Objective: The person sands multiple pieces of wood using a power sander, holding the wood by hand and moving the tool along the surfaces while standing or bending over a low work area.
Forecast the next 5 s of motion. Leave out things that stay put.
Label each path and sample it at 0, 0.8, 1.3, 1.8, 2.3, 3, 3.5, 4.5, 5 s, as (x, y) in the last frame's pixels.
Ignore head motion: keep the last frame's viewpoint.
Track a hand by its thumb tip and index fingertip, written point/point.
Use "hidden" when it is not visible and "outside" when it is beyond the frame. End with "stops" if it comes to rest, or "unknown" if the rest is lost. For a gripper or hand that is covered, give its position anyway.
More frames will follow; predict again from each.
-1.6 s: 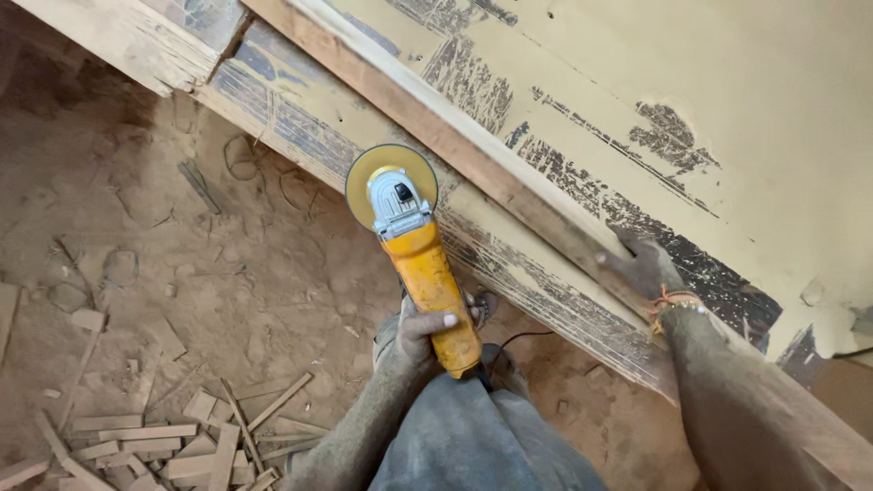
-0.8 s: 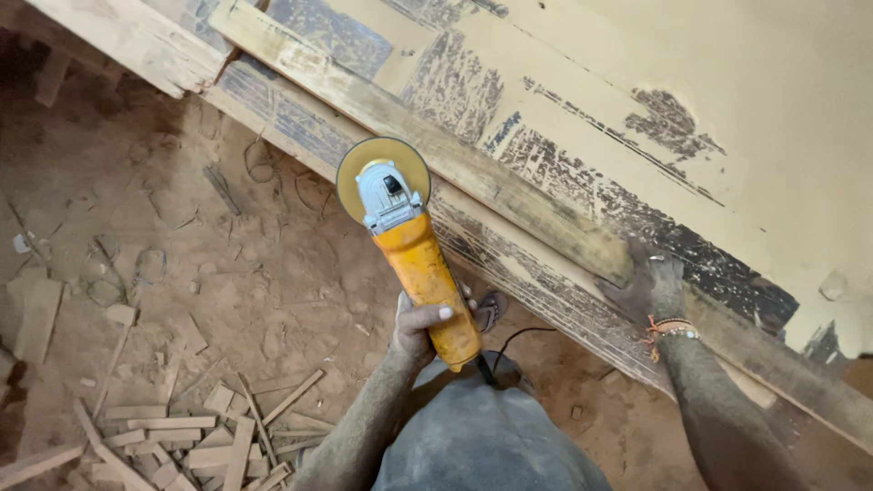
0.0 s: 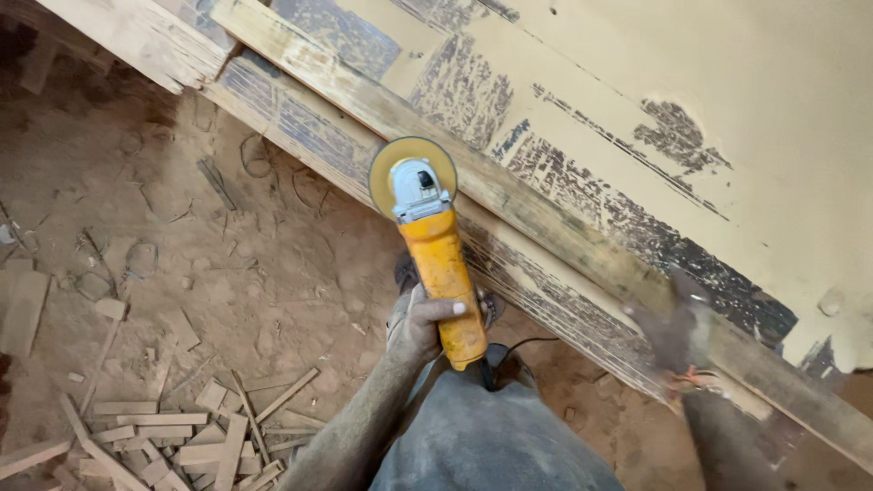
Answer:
yellow disc sander: (432, 245) (375, 167) (299, 108) (246, 104) (209, 117) (259, 100) (265, 95) (306, 126) (367, 165)
long wooden plank: (573, 243) (533, 216) (533, 216) (549, 218) (563, 261) (577, 282) stops
left hand: (458, 308)/(471, 287) (389, 216)/(405, 199) (320, 156)/(338, 143) (267, 153)/(288, 138) (233, 164)/(256, 146) (289, 159)/(304, 140) (296, 152)/(308, 135) (324, 187)/(340, 177) (374, 228)/(390, 222)
right hand: (619, 306)/(668, 265) (353, 128)/(398, 101) (263, 70)/(310, 38) (371, 124)/(407, 77) (377, 163)/(405, 119) (217, 66)/(236, 14) (223, 60)/(230, 11) (267, 92)/(286, 45) (339, 130)/(362, 88)

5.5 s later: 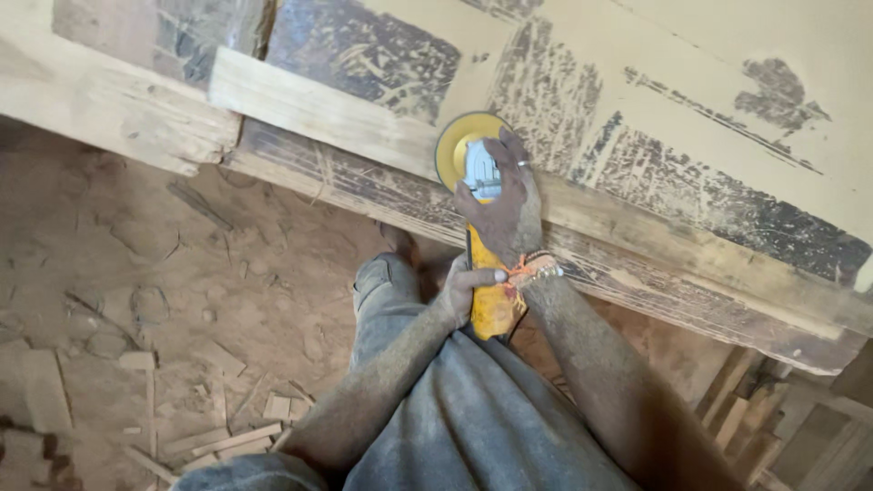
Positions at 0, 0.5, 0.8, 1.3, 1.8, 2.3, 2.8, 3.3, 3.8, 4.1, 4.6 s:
yellow disc sander: (487, 222) (570, 254) (570, 259) (443, 228) (352, 209) (488, 241) (567, 267) (605, 287) (597, 279) (557, 255) (505, 239)
left hand: (498, 277)/(507, 261) (567, 303)/(577, 299) (566, 307)/(575, 303) (453, 277)/(461, 267) (366, 259)/(377, 235) (474, 287)/(481, 267) (539, 303)/(545, 292) (577, 321)/(580, 322) (581, 319)/(587, 311) (540, 296)/(546, 286) (494, 282)/(501, 267)
right hand: (461, 188)/(488, 143) (566, 215)/(598, 183) (568, 220)/(601, 190) (418, 188)/(443, 149) (307, 171)/(328, 122) (483, 206)/(509, 172) (583, 236)/(615, 205) (622, 251)/(655, 225) (605, 245)/(635, 215) (553, 218)/(583, 184) (496, 207)/(524, 165)

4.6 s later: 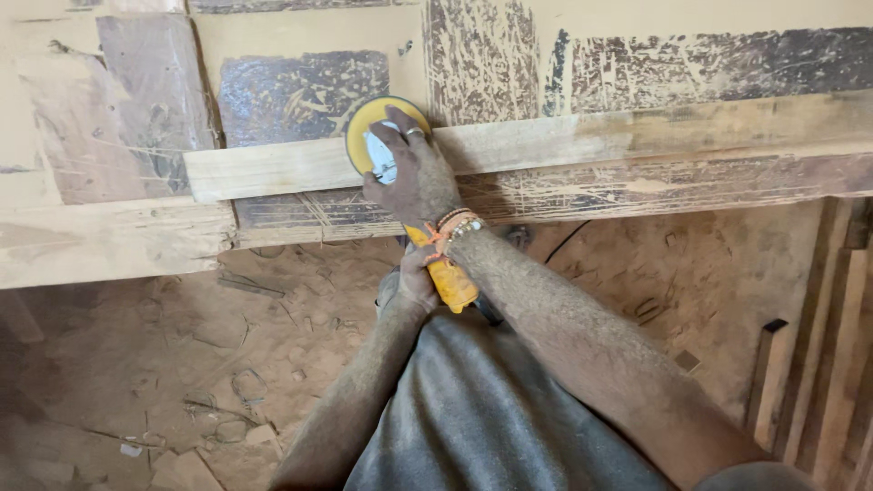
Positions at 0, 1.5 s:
yellow disc sander: (415, 205) (622, 213)
left hand: (436, 251)/(443, 234) (626, 258)/(633, 257)
right hand: (370, 177)/(376, 127) (607, 168)/(631, 130)

